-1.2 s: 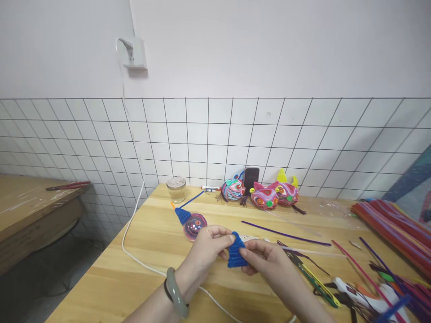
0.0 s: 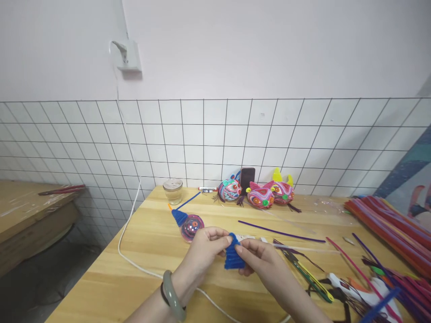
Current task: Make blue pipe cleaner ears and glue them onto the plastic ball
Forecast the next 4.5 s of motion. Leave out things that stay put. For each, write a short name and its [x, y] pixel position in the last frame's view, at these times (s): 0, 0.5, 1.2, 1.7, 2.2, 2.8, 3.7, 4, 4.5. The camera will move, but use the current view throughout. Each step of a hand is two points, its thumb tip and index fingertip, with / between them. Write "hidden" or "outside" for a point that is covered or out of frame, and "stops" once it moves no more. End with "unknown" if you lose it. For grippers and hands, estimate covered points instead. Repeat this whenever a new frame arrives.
blue pipe cleaner ear: [234, 253] [234, 253] [236, 251] [247, 228] [244, 230] [249, 227] stops
clear plastic ball with pipe cleaner decorations: [192, 228] [192, 228] [192, 228] [192, 228] [191, 229] [196, 229] [233, 253] stops
left hand: [236, 238]/[234, 240] [237, 237]/[235, 240] [235, 233]/[236, 235] [181, 197]/[182, 199] [187, 212]/[180, 208] [203, 224]/[202, 220] [248, 249]/[242, 231] stops
right hand: [234, 246]/[234, 257] [235, 244]/[235, 256] [237, 242]/[238, 254] [250, 235]/[248, 230] [245, 237]/[244, 230] [249, 233]/[249, 231] [246, 235]/[244, 229] stops

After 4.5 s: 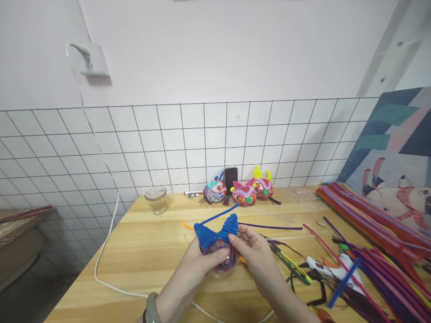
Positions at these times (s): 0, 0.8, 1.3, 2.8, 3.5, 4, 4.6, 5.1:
blue pipe cleaner ear: [230, 227] [227, 229] [228, 230] [229, 231] [226, 233] [229, 232] [212, 277] [209, 281]
clear plastic ball with pipe cleaner decorations: [220, 257] [220, 258] [220, 258] [220, 260] [217, 261] [218, 258] [181, 219] [183, 218]
left hand: [231, 250]/[226, 231] [223, 240]/[224, 235] [222, 240]/[224, 231] [222, 238]/[224, 231] [219, 242]/[219, 241] [225, 254]/[226, 236] [181, 210]/[183, 206] [180, 209]/[186, 205]
right hand: [228, 234]/[228, 229] [226, 237]/[226, 231] [224, 238]/[226, 231] [225, 241]/[225, 231] [223, 243]/[221, 236] [225, 241]/[224, 233] [225, 284]/[210, 263] [254, 255]/[262, 265]

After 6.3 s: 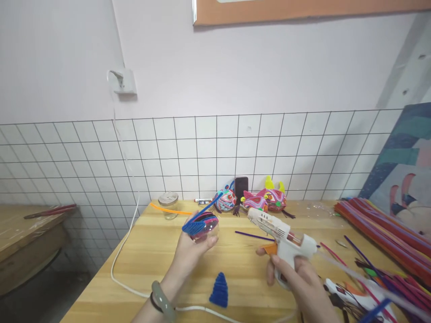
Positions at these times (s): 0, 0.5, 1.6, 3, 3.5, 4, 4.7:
clear plastic ball with pipe cleaner decorations: [204, 226] [208, 229] [213, 231] stops
white hot glue gun: [283, 238] [267, 252] [259, 259] [257, 260] [261, 259] [262, 257] [264, 255]
left hand: [217, 238]/[210, 218] [220, 239]/[204, 214] [227, 245]/[208, 213] [230, 243]/[219, 217] [230, 244]/[221, 221] stops
right hand: [272, 252]/[267, 273] [259, 267]/[249, 264] [251, 274]/[246, 283] [251, 271]/[253, 292] [252, 270]/[254, 290] stops

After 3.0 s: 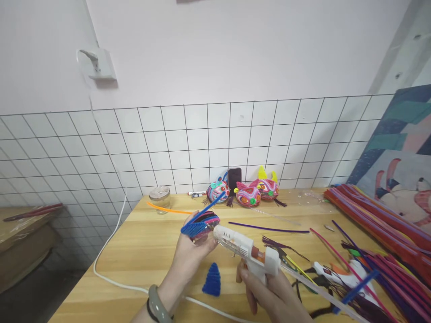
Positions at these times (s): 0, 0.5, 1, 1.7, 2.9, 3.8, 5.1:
white hot glue gun: [248, 251] [244, 250] [245, 246] [247, 244] [247, 243] [244, 245] [251, 241]

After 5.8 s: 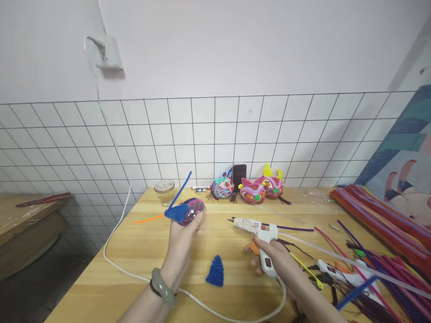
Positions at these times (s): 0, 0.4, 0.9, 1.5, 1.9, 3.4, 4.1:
blue pipe cleaner ear: [215, 272] [215, 272] [213, 276] [249, 221] [246, 222] [239, 227] [237, 226]
clear plastic ball with pipe cleaner decorations: [192, 213] [187, 211] [190, 211] [224, 240] [229, 246] [227, 250] [226, 248]
white hot glue gun: [261, 233] [252, 248] [259, 248] stops
left hand: [204, 213]/[197, 204] [198, 211]/[194, 201] [201, 212]/[197, 202] [235, 242]/[237, 230] [242, 249]/[244, 232] [229, 236]/[232, 233] [226, 234]/[231, 230]
right hand: [251, 236]/[250, 247] [257, 252]/[265, 265] [222, 282]/[218, 273] [247, 224]/[246, 228] [244, 226]/[242, 230] [238, 232]/[246, 242] [239, 236]/[238, 242]

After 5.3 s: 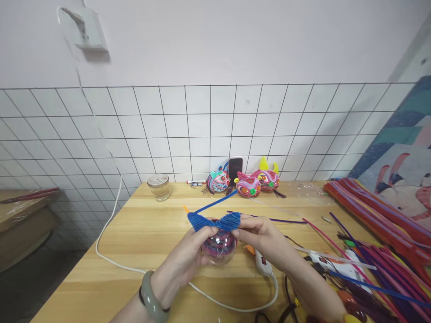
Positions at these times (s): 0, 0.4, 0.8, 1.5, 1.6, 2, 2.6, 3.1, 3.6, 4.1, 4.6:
right hand: [230, 231]/[220, 230] [230, 231]/[222, 231] [227, 238]/[220, 228] [229, 229]/[229, 235] [230, 229]/[228, 235] [229, 230]/[227, 235] [229, 229]/[229, 237] [229, 231]/[226, 235] [228, 231]/[224, 235] [228, 232]/[223, 235] [228, 232]/[226, 238]

